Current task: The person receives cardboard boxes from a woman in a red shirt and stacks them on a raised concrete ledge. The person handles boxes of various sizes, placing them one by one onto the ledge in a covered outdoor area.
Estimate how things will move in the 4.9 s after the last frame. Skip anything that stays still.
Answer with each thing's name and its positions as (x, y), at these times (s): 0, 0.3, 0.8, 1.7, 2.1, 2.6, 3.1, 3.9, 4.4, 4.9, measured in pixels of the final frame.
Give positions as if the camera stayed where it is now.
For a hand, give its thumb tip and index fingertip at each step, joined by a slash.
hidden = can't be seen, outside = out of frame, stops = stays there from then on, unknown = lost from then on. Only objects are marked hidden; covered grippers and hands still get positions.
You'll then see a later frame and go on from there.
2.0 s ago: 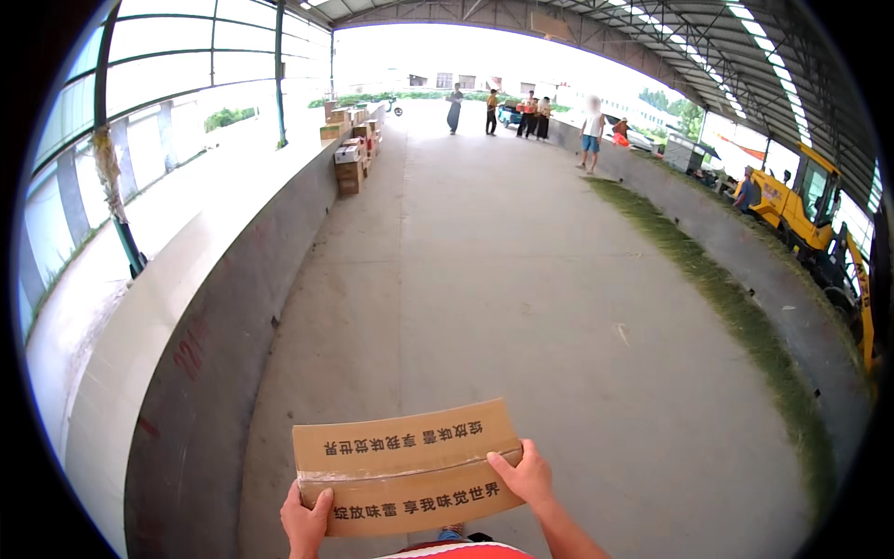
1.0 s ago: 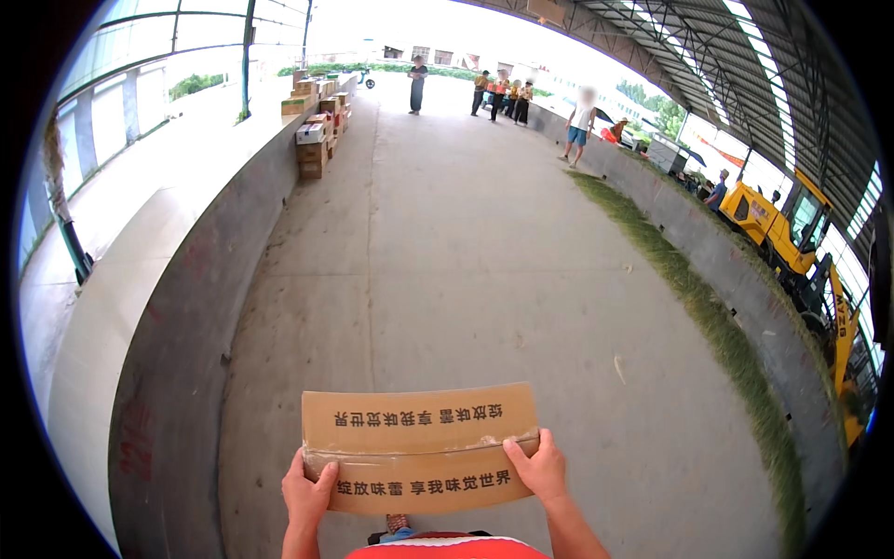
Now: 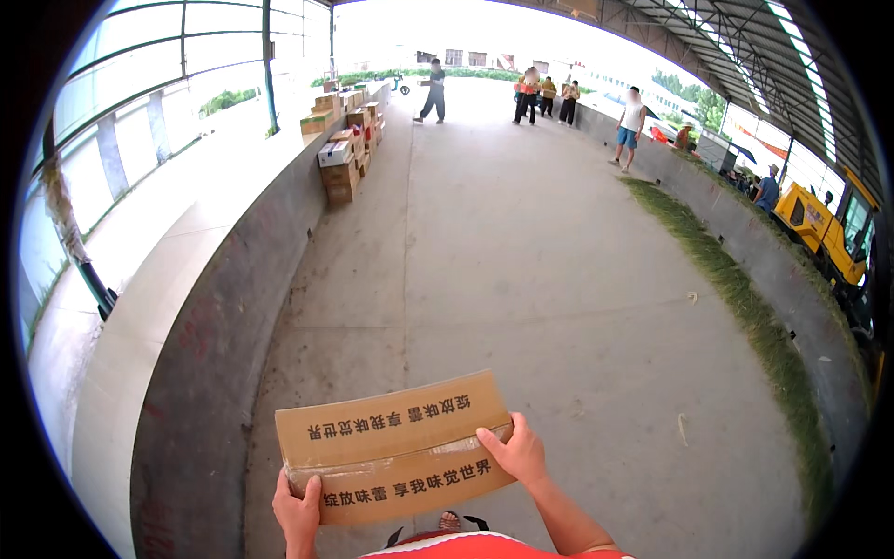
brown cardboard box with black Chinese text: (397, 451) (415, 418) (417, 312) (405, 206) (408, 202) (404, 170) (389, 150) (390, 130) (386, 119) (385, 115)
left hand: (314, 484)/(297, 468) (337, 436)/(319, 423) (352, 316)/(337, 309) (361, 212)/(347, 211) (365, 203)/(354, 204) (369, 172)/(361, 172) (361, 152)/(353, 152) (368, 130)/(361, 132) (366, 120)/(360, 122) (366, 116)/(360, 117)
right hand: (482, 434)/(508, 418) (495, 407)/(518, 398) (486, 320)/(510, 321) (451, 204)/(466, 207) (455, 204)/(470, 207) (444, 171)/(458, 174) (421, 149)/(431, 152) (416, 130)/(423, 132) (410, 118)/(417, 119) (406, 113)/(414, 115)

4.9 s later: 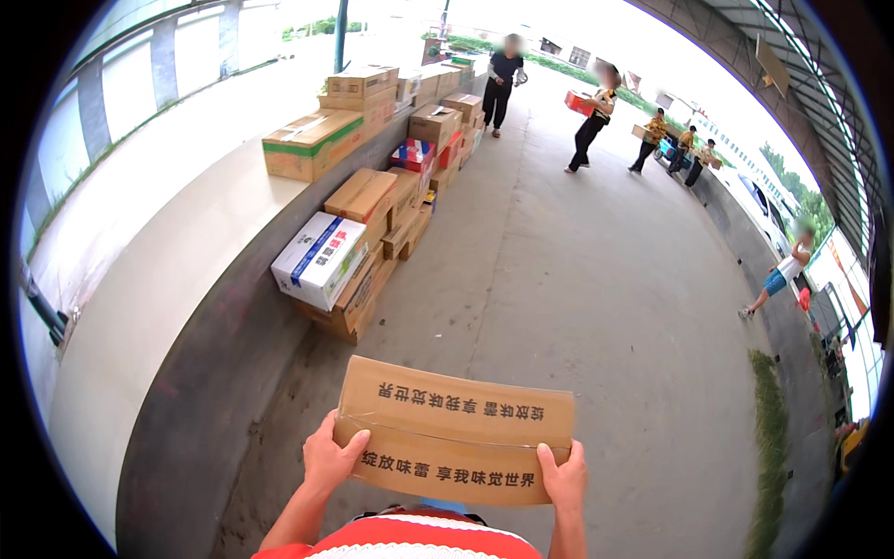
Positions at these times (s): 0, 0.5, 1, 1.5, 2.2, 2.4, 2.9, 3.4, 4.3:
brown cardboard box with black Chinese text: (455, 435) (486, 310) (507, 278) (510, 215) (500, 171) (502, 166) (484, 165) (455, 144) (419, 145)
left hand: (365, 436)/(348, 413) (415, 312)/(397, 299) (454, 269)/(438, 260) (465, 210)/(449, 205) (466, 171)/(450, 170) (473, 166)/(458, 165) (459, 167)/(444, 170) (432, 154)/(418, 158) (410, 155)/(400, 161)
right hand: (542, 448)/(567, 441) (554, 320)/(569, 319) (566, 299)/(579, 301) (563, 229)/(574, 233) (539, 175)/(548, 178) (539, 169)/(546, 171) (519, 165)/(524, 166) (485, 135)/(490, 135) (433, 132)/(435, 133)

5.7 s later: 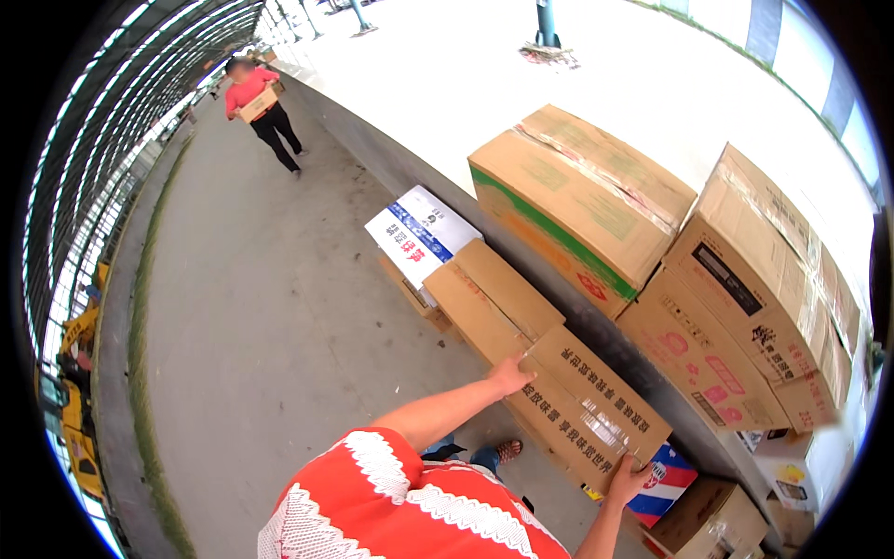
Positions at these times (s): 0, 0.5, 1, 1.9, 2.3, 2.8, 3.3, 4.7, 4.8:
brown cardboard box with black Chinese text: (583, 408) (577, 410) (560, 398) (569, 395) (577, 392) (573, 393) (559, 390) (559, 390) hidden
left hand: (535, 375)/(524, 359) (522, 374)/(508, 358) (503, 354)/(505, 343) (515, 365)/(513, 345) (528, 367)/(516, 341) (524, 369)/(517, 349) (458, 405)/(457, 396) (229, 418)/(243, 379) (212, 416)/(234, 373)
right hand: (634, 454)/(655, 460) (617, 459)/(641, 467) (593, 447)/(614, 455) (609, 441)/(629, 451) (618, 438)/(634, 447) (618, 433)/(638, 449) (563, 432)/(591, 431) (254, 413)/(258, 359) (243, 400)/(249, 345)

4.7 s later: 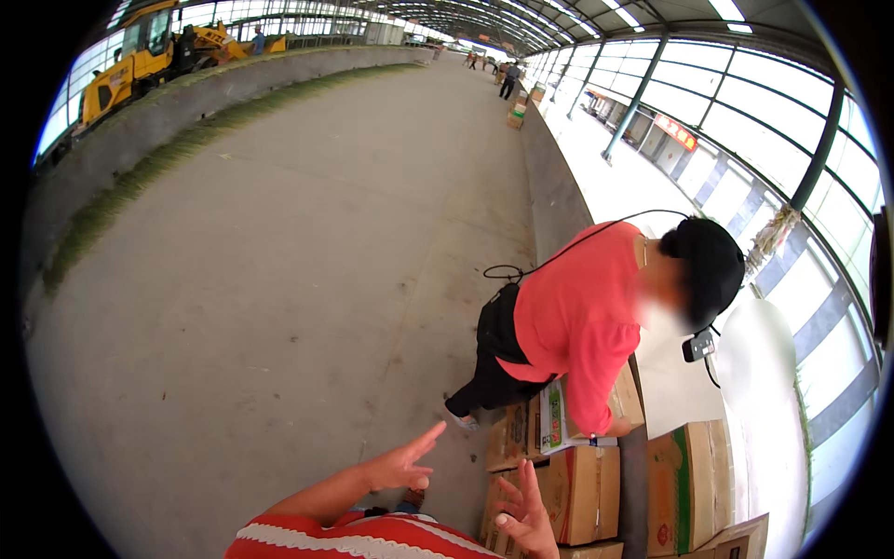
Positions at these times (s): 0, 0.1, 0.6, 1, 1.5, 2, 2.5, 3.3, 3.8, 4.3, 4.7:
right hand: (497, 519)/(528, 467) (503, 504)/(528, 445) (535, 456)/(526, 396) (543, 411)/(524, 357) (476, 286)/(468, 255) (420, 220)/(417, 199) (418, 153)/(418, 136) (424, 108)/(433, 105) (459, 105)/(463, 109) (449, 101)/(448, 100) (456, 91)/(457, 92)

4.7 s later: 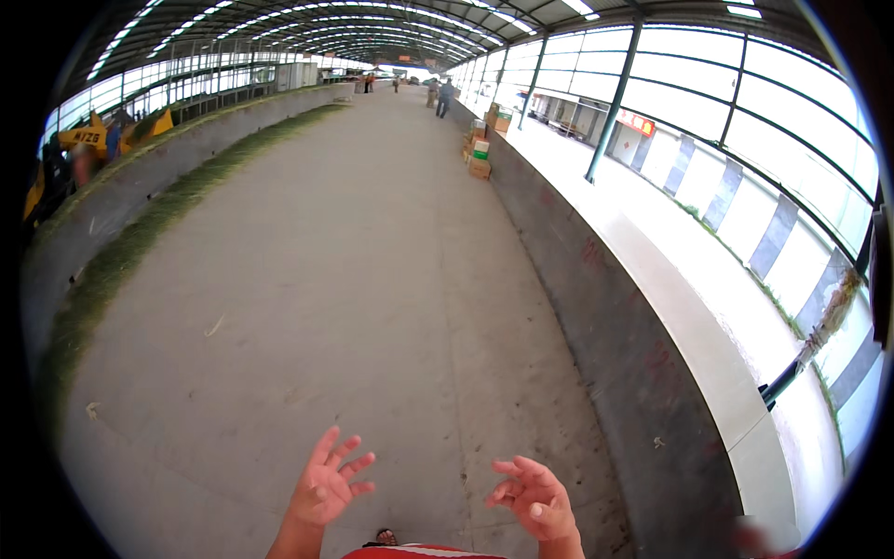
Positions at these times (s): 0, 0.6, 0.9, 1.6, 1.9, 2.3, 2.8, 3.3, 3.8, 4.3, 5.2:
left hand: (324, 490)/(336, 431) (385, 305)/(386, 284) (401, 264)/(396, 256) (421, 197)/(423, 192) (412, 192)/(410, 189) (402, 171)/(399, 165) (413, 158)/(410, 155) (412, 147)/(411, 144) (415, 136)/(414, 133) (402, 128)/(402, 127) (411, 121)/(410, 120)
right hand: (535, 506)/(522, 460) (517, 307)/(505, 291) (497, 266)/(484, 254) (482, 201)/(483, 200) (481, 191)/(480, 191) (459, 165)/(457, 163) (458, 160)/(459, 159) (456, 148)/(457, 147) (454, 136)/(455, 135) (453, 135)/(454, 134) (448, 124)/(449, 123)

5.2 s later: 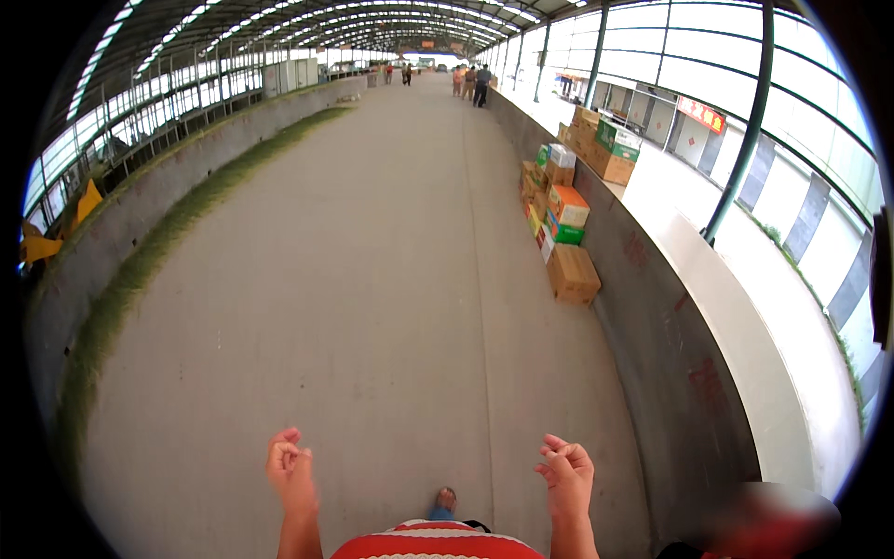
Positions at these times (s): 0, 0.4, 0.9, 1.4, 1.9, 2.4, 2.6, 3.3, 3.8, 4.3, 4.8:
left hand: (306, 454)/(297, 455) (348, 367)/(341, 365) (393, 247)/(387, 243) (412, 207)/(409, 203) (423, 179)/(421, 176) (456, 159)/(454, 156) (456, 154)/(455, 152) (468, 140)/(469, 137) (486, 141)/(486, 139) (497, 133)/(497, 131) (504, 135)/(505, 133)
right hand: (553, 453)/(560, 458) (522, 341)/(527, 343) (509, 247)/(512, 247) (502, 209)/(504, 208) (494, 172)/(495, 170) (510, 160)/(511, 159) (507, 153)/(508, 152) (515, 139)/(516, 139) (527, 143)/(528, 143) (529, 134)/(532, 135) (538, 140)/(541, 141)

